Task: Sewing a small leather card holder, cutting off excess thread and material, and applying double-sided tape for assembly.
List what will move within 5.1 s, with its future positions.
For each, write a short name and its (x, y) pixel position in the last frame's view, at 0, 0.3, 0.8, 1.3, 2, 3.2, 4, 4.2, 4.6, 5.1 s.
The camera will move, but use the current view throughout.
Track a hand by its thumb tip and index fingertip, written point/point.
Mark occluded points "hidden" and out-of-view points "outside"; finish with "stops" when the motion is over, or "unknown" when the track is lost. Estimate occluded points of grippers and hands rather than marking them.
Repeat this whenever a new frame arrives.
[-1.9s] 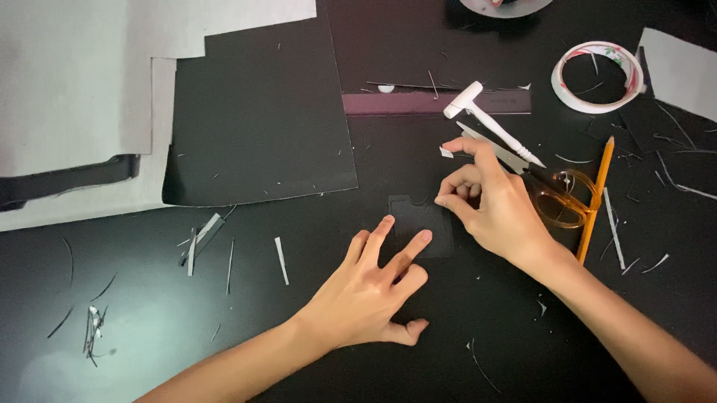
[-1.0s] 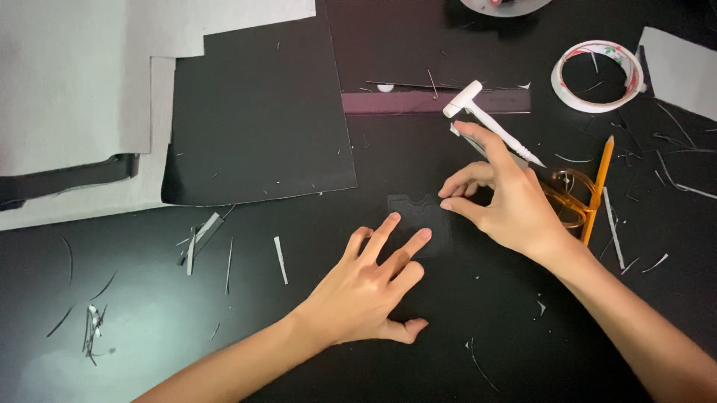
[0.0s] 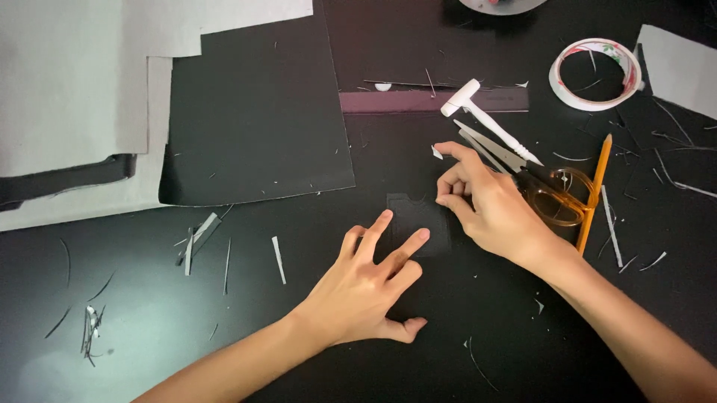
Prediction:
small white piece of double-sided tape: (437, 152) (436, 152) (437, 148) (442, 162) (445, 160) (444, 178) (444, 150) (446, 129) (468, 137) (427, 182)
thin black leather offcut strip: hidden hidden hidden hidden hidden (438, 152) (424, 161) (424, 147) (426, 122) (426, 122)
left hand: (422, 318)/(399, 277) (422, 318)/(399, 275) (421, 317)/(398, 276) (418, 303)/(399, 267) (400, 243)/(399, 238) (409, 266)/(424, 230) (411, 265)/(420, 229) (410, 267)/(421, 229) stops
right hand: (443, 199)/(436, 151) (444, 200)/(436, 152) (443, 200)/(436, 149) (439, 244)/(445, 158) (438, 243)/(446, 156) (451, 183)/(444, 175) (476, 154)/(445, 146) (515, 157)/(453, 126) (471, 143)/(472, 134) (438, 183)/(428, 169)

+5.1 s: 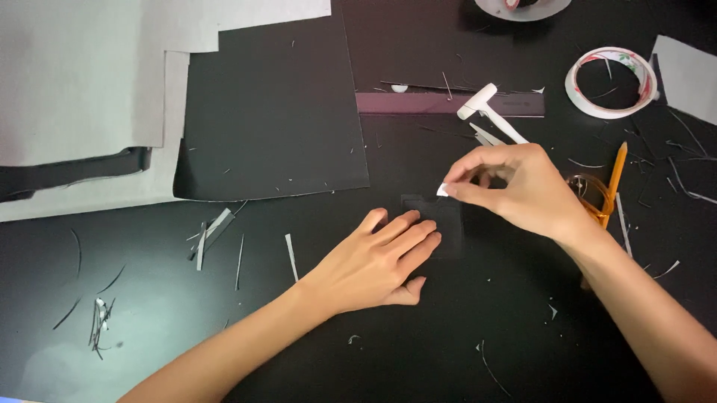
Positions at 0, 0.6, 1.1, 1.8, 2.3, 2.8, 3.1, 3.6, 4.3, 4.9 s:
small white piece of double-sided tape: (443, 190) (431, 201) (448, 197) (445, 195) (431, 204) stops
right hand: (453, 191)/(443, 177) (439, 196)/(435, 194) (454, 196)/(453, 190) (446, 194)/(446, 189) (433, 199)/(432, 195) (433, 199)/(433, 197) (433, 199)/(433, 196) (432, 200)/(434, 192) (430, 198)/(432, 193) (437, 192)/(433, 191)

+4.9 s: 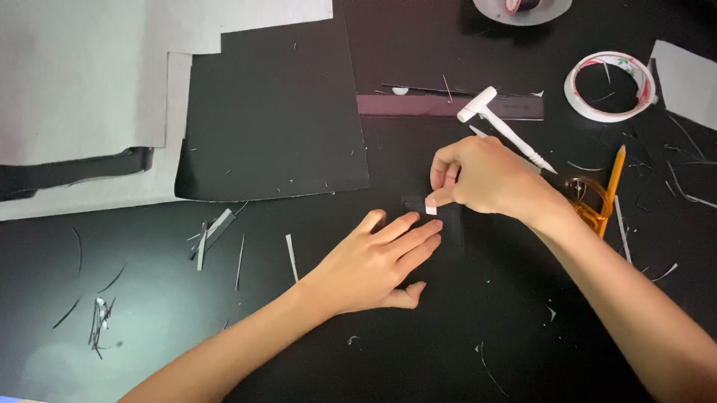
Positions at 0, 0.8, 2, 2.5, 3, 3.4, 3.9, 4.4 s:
black leather card holder: (432, 227) (432, 226) (435, 229) (435, 227) (421, 220) (402, 220) (410, 231) (407, 227)
small white piece of double-sided tape: (430, 206) (431, 205) (432, 205) (432, 204) (425, 198) (406, 199) (409, 204) (412, 208)
left hand: (418, 285)/(439, 241) (418, 284)/(437, 240) (425, 285)/(436, 238) (427, 287)/(439, 240) (421, 229)/(414, 212) (400, 217)/(385, 228) (408, 229)/(394, 237) (409, 219)/(386, 243)
right hand: (438, 196)/(434, 195) (430, 198)/(439, 196) (447, 226)/(455, 196) (442, 215)/(446, 182) (439, 213)/(449, 185) (416, 209)/(411, 191) (418, 223)/(418, 216) (422, 200)/(419, 208)

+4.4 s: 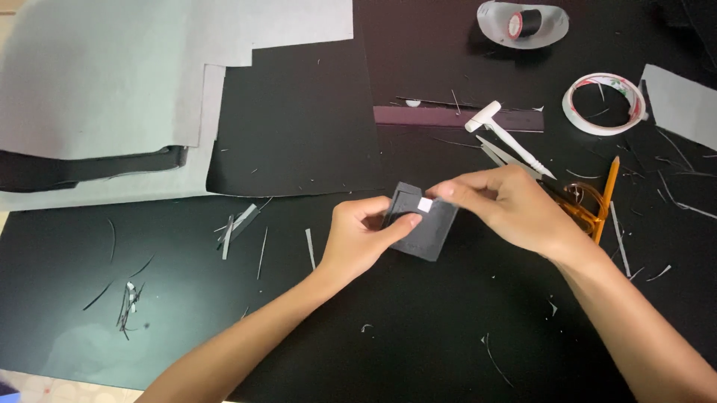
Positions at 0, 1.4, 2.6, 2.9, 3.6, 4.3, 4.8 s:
black leather card holder: (420, 222) (422, 226) (438, 236) stops
small white piece of double-sided tape: (425, 205) (423, 208) (436, 217) stops
left hand: (422, 215)/(400, 237) (405, 234)/(409, 203) (413, 251)/(418, 244) (399, 253)/(406, 246) (402, 261)/(404, 253) (399, 260)/(410, 253) (409, 266)/(416, 249)
right hand: (434, 198)/(431, 207) (473, 205)/(444, 192) (470, 264)/(461, 241) (464, 273)/(453, 257) (464, 269)/(452, 256) (468, 266)/(457, 252) (468, 267)/(457, 251)

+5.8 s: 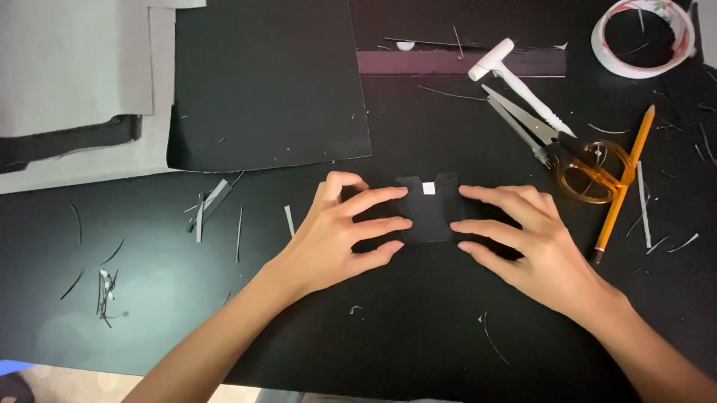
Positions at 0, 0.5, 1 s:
left hand: (403, 242)/(408, 226) (413, 230)/(403, 223) (414, 233)/(409, 223)
right hand: (464, 247)/(455, 229) (465, 244)/(454, 230) (510, 211)/(506, 199)

